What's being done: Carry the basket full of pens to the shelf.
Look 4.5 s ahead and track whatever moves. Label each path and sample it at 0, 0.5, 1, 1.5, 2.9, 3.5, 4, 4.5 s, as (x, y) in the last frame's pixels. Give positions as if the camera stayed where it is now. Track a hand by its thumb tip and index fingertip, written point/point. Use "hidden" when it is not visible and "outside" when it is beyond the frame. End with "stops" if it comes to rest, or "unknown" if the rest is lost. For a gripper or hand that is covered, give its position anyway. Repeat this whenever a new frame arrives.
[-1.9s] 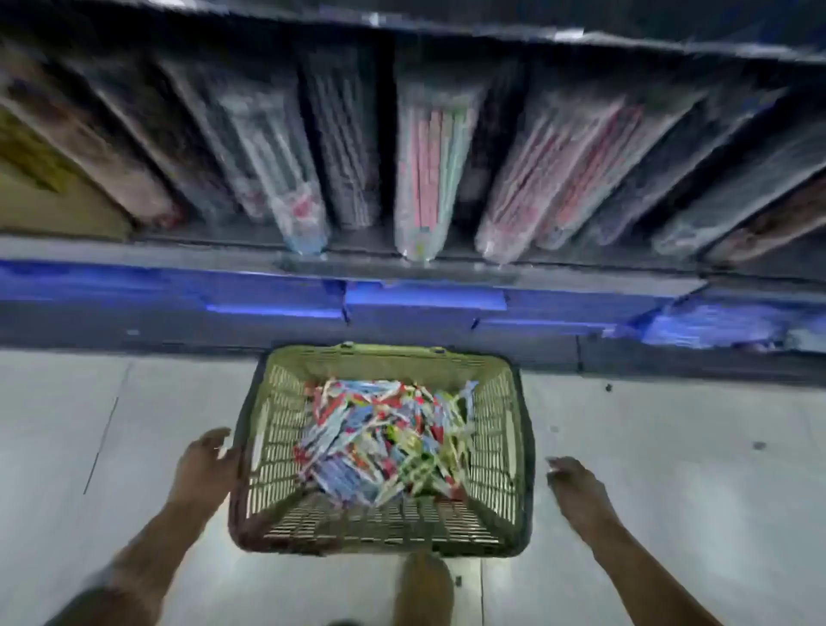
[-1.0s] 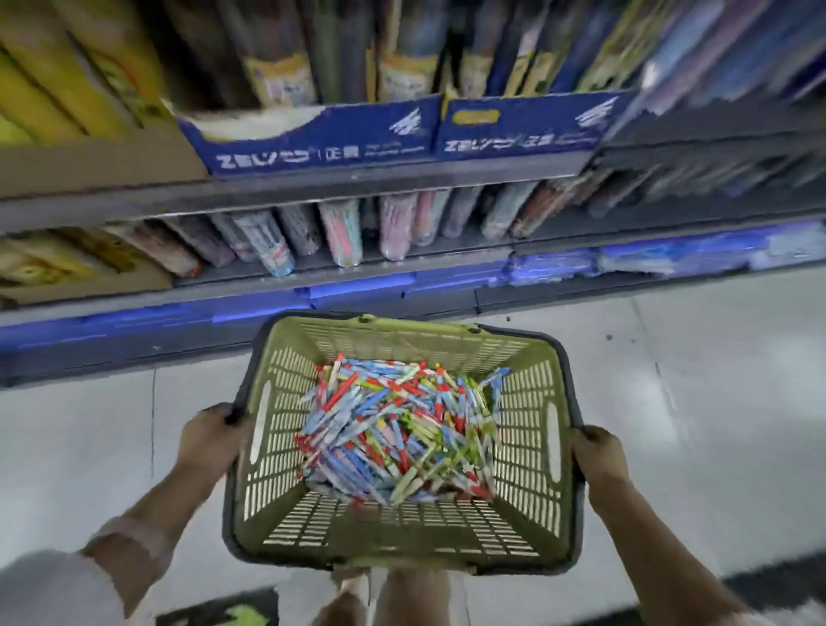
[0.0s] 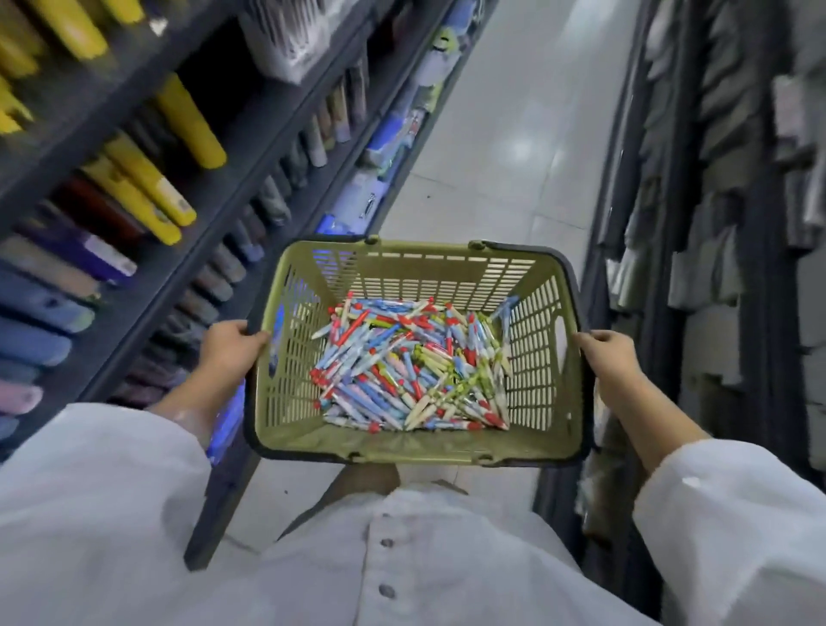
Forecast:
green shopping basket of pens: (419, 352) (488, 149) (553, 24) outside outside outside outside outside
left hand: (266, 331)/(262, 338) (384, 99)/(383, 104) outside outside outside outside outside outside
right hand: (574, 332)/(571, 340) (611, 142)/(608, 154) (658, 17)/(656, 29) outside outside outside outside outside

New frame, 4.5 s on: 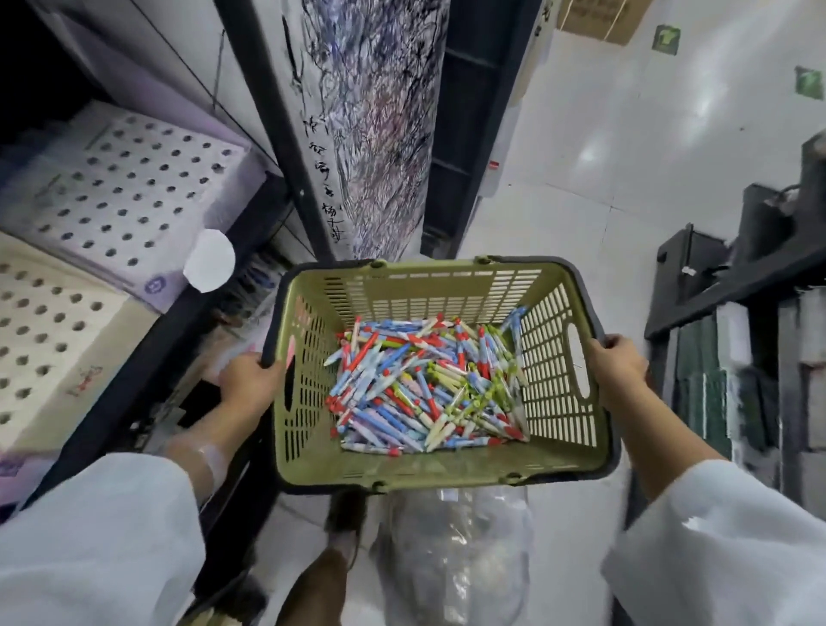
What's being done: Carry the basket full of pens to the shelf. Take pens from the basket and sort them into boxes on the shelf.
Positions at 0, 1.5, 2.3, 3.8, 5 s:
green shopping basket of pens: (441, 376) (432, 320) stops
green and white pen: hidden hidden hidden (3, 428) outside
left hand: (287, 348)/(280, 376) (361, 339)/(361, 334) (360, 326)/(370, 325) outside outside
right hand: (591, 336)/(591, 345) (395, 368)/(407, 332) (436, 326)/(437, 311) outside outside

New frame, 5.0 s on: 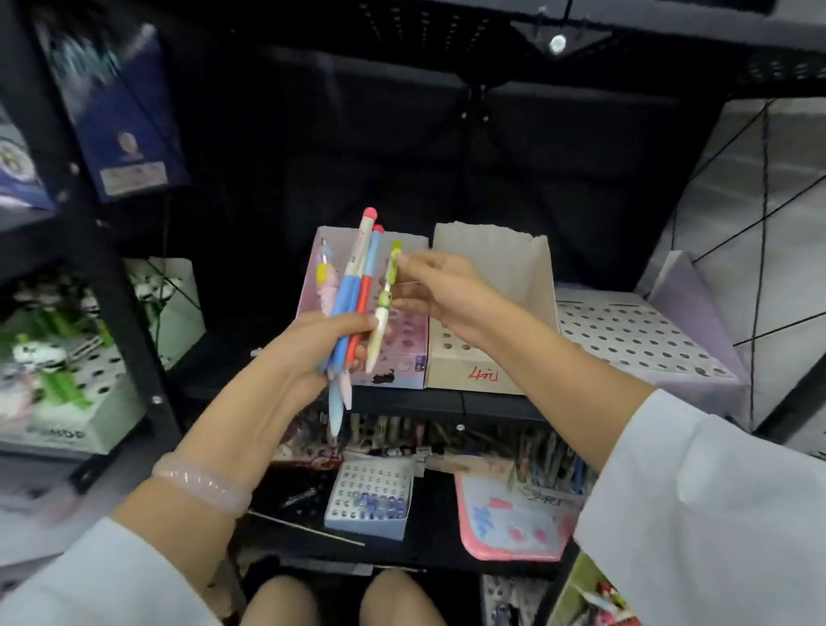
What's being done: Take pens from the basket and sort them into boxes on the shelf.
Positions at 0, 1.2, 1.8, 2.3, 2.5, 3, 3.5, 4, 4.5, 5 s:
green and white pen: (385, 305) hidden hidden hidden hidden (331, 263) stops
red and light blue pen: (364, 297) (319, 279) (469, 246) (455, 252) (451, 260) stops
blue and white pen with red top: (352, 284) (305, 274) (363, 254) (368, 254) (376, 251) (396, 253) (513, 212) (483, 263) stops
blue and cream pen with red top: hidden hidden (355, 269) (358, 271) (365, 272) (383, 271) (416, 286) (416, 284) (427, 281) (522, 229)
red and white pen with blue charm: (336, 394) (299, 373) (337, 359) (337, 359) (341, 360) (360, 357) (392, 357) (390, 355) (398, 350) (406, 345)
pink unicorn pen: (332, 316) (289, 308) (339, 292) (341, 293) (347, 293) (368, 295) (398, 298) (394, 297) (402, 297) (403, 303)
purple unicorn pen: hidden (275, 251) (323, 243) (326, 245) (333, 246) (352, 245) (384, 249) (382, 247) (392, 245) hidden
left hand: (374, 320)/(370, 327) (331, 301)/(328, 309) (374, 285)/(364, 295) (376, 288)/(366, 295) (382, 290)/(374, 295) (402, 290)/(391, 290) (423, 285)/(423, 294) (421, 288)/(426, 292) (431, 288)/(436, 292) (427, 285)/(430, 298)
right hand: (396, 257)/(385, 265) (311, 248)/(308, 267) (468, 227)/(472, 236) (451, 233)/(459, 240) (448, 248)/(456, 252) (419, 228)/(414, 241) (528, 189)/(519, 201) (484, 248)/(489, 256) (437, 252)/(430, 272) (521, 222)/(525, 229)

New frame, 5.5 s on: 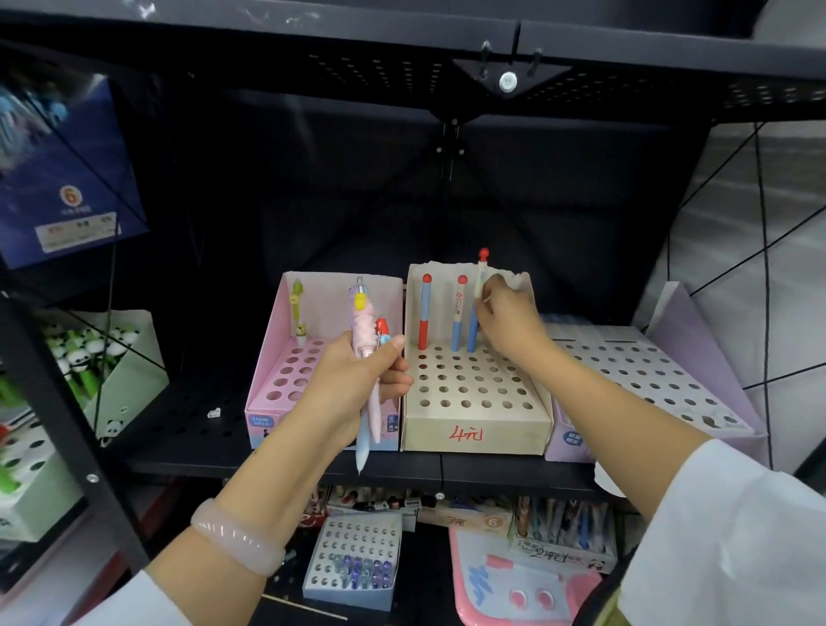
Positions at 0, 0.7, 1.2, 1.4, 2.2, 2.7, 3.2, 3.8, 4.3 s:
red and white pen with blue charm: (370, 396) (329, 398) (345, 274) (335, 295) (334, 307) stops
pink unicorn pen: (368, 355) (327, 360) (231, 357) (229, 348) (309, 319) (536, 272) (558, 301) (550, 310) (544, 316)
purple unicorn pen: hidden (315, 304) (214, 325) (212, 323) (276, 311) (465, 303) (500, 314) (519, 309) (617, 293)
left hand: (400, 337)/(400, 344) (365, 337)/(364, 336) (259, 335)/(249, 344) (241, 321)/(242, 345) (300, 325)/(311, 323) (461, 323)/(476, 323) (486, 331)/(499, 341) (512, 323)/(525, 322) (514, 343)/(508, 310)
right hand: (477, 294)/(481, 301) (342, 336)/(346, 358) (359, 232)/(357, 244) (332, 255)/(340, 267) (316, 286)/(308, 306) (556, 229)/(551, 230) (562, 274)/(564, 272) (519, 287)/(515, 297) (632, 255)/(623, 276)

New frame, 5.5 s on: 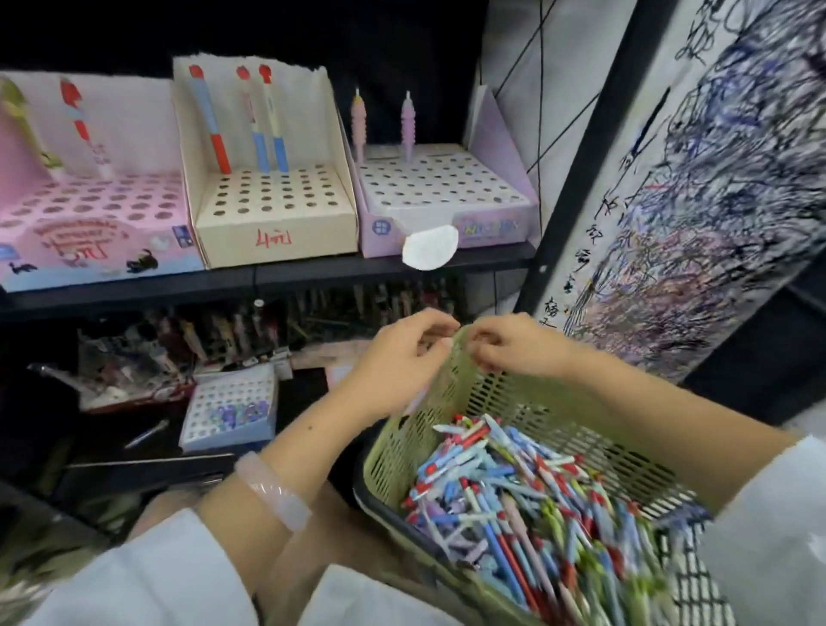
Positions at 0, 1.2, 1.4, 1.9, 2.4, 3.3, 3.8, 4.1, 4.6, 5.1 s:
red and white pen with blue charm: hidden (492, 326) (477, 302) (375, 242) (192, 139) (103, 99) (114, 130) (109, 128) (112, 119) (86, 141)
red and white pen with blue charm: hidden (470, 352) (442, 322) (329, 255) (144, 167) outside outside outside outside outside
red and light blue pen: hidden (464, 411) (427, 398) (353, 275) (199, 240) (50, 211) (64, 222) (66, 223) stops
left hand: (449, 337)/(464, 325) (487, 372)/(488, 356) (455, 351)/(475, 360) (343, 282)/(358, 284) (162, 199)/(186, 222) outside/(0, 157) outside/(2, 152) outside/(7, 161) outside/(19, 176) outside/(19, 173)
right hand: (469, 344)/(465, 349) (455, 341)/(450, 355) (440, 312)/(417, 329) (332, 226)/(318, 245) (188, 79)/(181, 91) (75, 40)/(97, 39) (104, 104)/(105, 90) (78, 89)/(88, 65) (86, 77)/(89, 62) (58, 117)/(67, 94)

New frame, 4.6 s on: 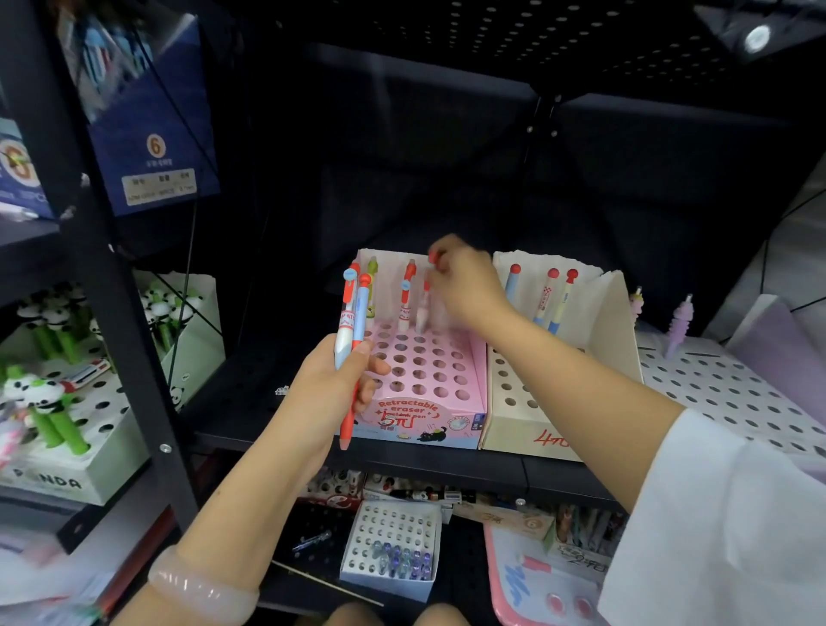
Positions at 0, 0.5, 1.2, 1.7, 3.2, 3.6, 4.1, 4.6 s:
red and white pen with blue charm: (427, 290) (405, 307) (412, 309) (412, 309) (412, 309) hidden hidden hidden
red and white pen with blue charm: (347, 316) (351, 318) (435, 247) (406, 318) (406, 315) (406, 315) hidden hidden
red and light blue pen: (355, 359) (358, 360) (346, 344) (353, 330) (511, 307) stops
left hand: (364, 338)/(377, 346) (365, 342)/(380, 346) (351, 342)/(365, 341) (354, 336)/(366, 329) (609, 430)/(646, 424) outside outside outside
right hand: (427, 262)/(428, 249) (400, 290)/(406, 270) (453, 211)/(453, 218) (407, 290)/(418, 286) (604, 386)/(599, 406) outside outside outside

